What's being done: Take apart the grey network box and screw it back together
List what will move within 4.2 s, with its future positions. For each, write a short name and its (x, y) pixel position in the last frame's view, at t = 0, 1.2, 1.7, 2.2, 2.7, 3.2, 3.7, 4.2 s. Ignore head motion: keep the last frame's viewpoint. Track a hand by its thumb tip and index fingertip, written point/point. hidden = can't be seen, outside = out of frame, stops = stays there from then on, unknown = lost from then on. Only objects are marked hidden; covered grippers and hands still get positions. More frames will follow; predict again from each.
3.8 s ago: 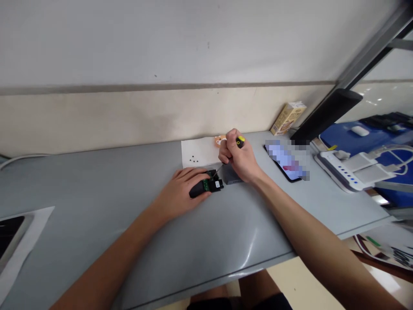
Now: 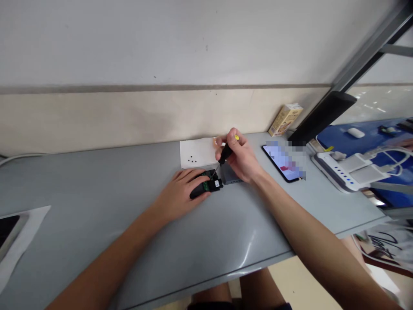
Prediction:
right hand: (230, 132)/(230, 143) (240, 123)/(222, 132) (237, 123)/(224, 135) (237, 123)/(226, 141) (235, 123)/(230, 140) (225, 135)/(226, 148) (228, 131)/(233, 143) (231, 130)/(232, 144)

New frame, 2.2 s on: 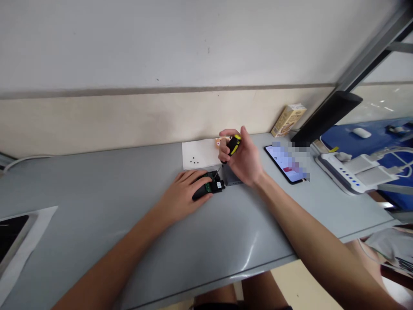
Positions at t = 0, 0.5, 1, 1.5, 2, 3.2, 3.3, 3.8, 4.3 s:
black and yellow screwdriver: (230, 149) (232, 154) (228, 157) (230, 156) (230, 157) (224, 155) (226, 156) (227, 156) (231, 158)
right hand: (239, 124)/(228, 142) (238, 125)/(233, 141) (227, 137)/(228, 150) (230, 132)/(235, 145) (233, 132)/(235, 146) (233, 132)/(228, 139) (230, 135)/(234, 145) (226, 139)/(232, 145) (230, 134)/(234, 146)

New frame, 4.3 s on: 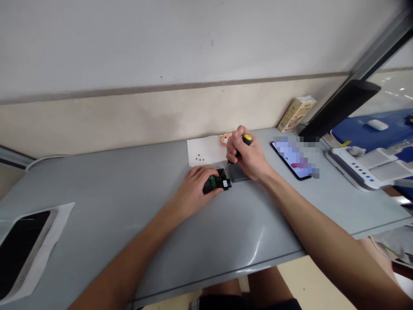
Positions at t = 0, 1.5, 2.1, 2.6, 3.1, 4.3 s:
black and yellow screwdriver: (236, 154) (232, 153) (275, 132) (261, 161) (235, 180) (229, 148)
network box base with circuit board: (216, 182) (216, 183) (216, 184) (210, 182) (208, 184) (218, 175)
grey network box cover: (239, 173) (239, 173) (239, 173) (244, 170) (217, 183) (218, 172)
left hand: (220, 189)/(219, 179) (221, 189)/(221, 181) (216, 190)/(220, 180) (200, 196)/(203, 167) (209, 197)/(207, 160) (201, 169)/(197, 186)
right hand: (235, 130)/(239, 143) (242, 126)/(232, 137) (278, 103)/(265, 117) (253, 180)/(244, 164) (228, 199)/(220, 181) (238, 133)/(233, 145)

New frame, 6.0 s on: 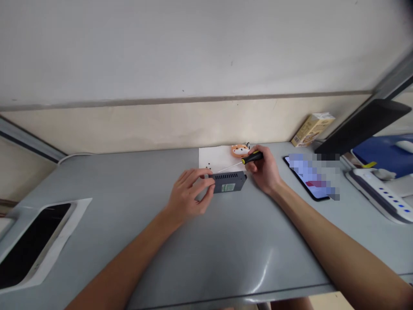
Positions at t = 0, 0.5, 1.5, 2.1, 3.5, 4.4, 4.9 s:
black and yellow screwdriver: (249, 159) (237, 160) (267, 158) (265, 159) (252, 150) (256, 153) (258, 154)
network box base with circuit board: (228, 184) (229, 182) (239, 180) (239, 180) (238, 184) (241, 191) (237, 185)
grey network box cover: (228, 179) (229, 177) (239, 176) (240, 177) (238, 178) (241, 189) (237, 187)
left hand: (210, 186)/(215, 186) (210, 187)/(214, 187) (232, 186)/(239, 181) (232, 182)/(242, 179) (224, 179)/(225, 175) (231, 206)/(237, 179) (223, 175)/(216, 190)
right hand: (255, 146)/(251, 155) (244, 150)/(239, 159) (273, 145)/(272, 151) (272, 146)/(270, 153) (263, 138)/(253, 147) (265, 140)/(258, 148) (266, 146)/(262, 149)

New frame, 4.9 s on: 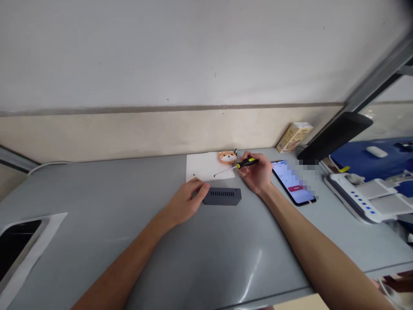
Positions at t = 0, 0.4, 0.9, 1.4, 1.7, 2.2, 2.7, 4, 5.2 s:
black and yellow screwdriver: (243, 164) (237, 169) (236, 171) (224, 169) (220, 170) (235, 163) (248, 166) stops
network box base with circuit board: (222, 195) (222, 196) (221, 197) (222, 198) (222, 198) (223, 196) (215, 191) (222, 193) (210, 192)
grey network box cover: (222, 197) (222, 197) (221, 198) (223, 199) (223, 199) (224, 197) (217, 192) (223, 194) (210, 193)
left hand: (208, 185)/(202, 201) (198, 180)/(207, 182) (200, 190)/(208, 193) (197, 199)/(208, 198) (222, 225)/(230, 230) (213, 205)/(227, 198) (208, 197)/(217, 190) (212, 199)/(225, 188) (195, 181)/(200, 187)
right hand: (250, 156)/(247, 159) (245, 159)/(242, 164) (243, 161)/(241, 165) (232, 157)/(230, 164) (227, 161)/(225, 168) (244, 155)/(240, 161) (256, 156)/(254, 160) (257, 157)/(256, 160) (256, 155)/(248, 165)

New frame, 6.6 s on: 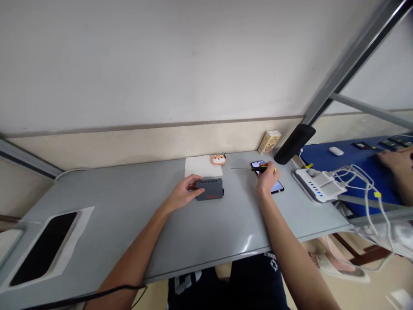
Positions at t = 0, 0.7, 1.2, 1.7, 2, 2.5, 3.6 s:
black and yellow screwdriver: (259, 169) (232, 195) (232, 194) (217, 203) (220, 199) (221, 194) (233, 177)
left hand: (204, 189)/(204, 182) (190, 176)/(194, 173) (189, 179)/(195, 177) (194, 183)/(199, 184) (196, 186)/(201, 187) (198, 193)/(201, 191) (195, 175)/(195, 177)
right hand: (269, 163)/(261, 165) (233, 186)/(233, 198) (236, 183)/(235, 196) (219, 198)/(216, 206) (224, 191)/(220, 200) (225, 183)/(220, 194) (242, 168)/(235, 174)

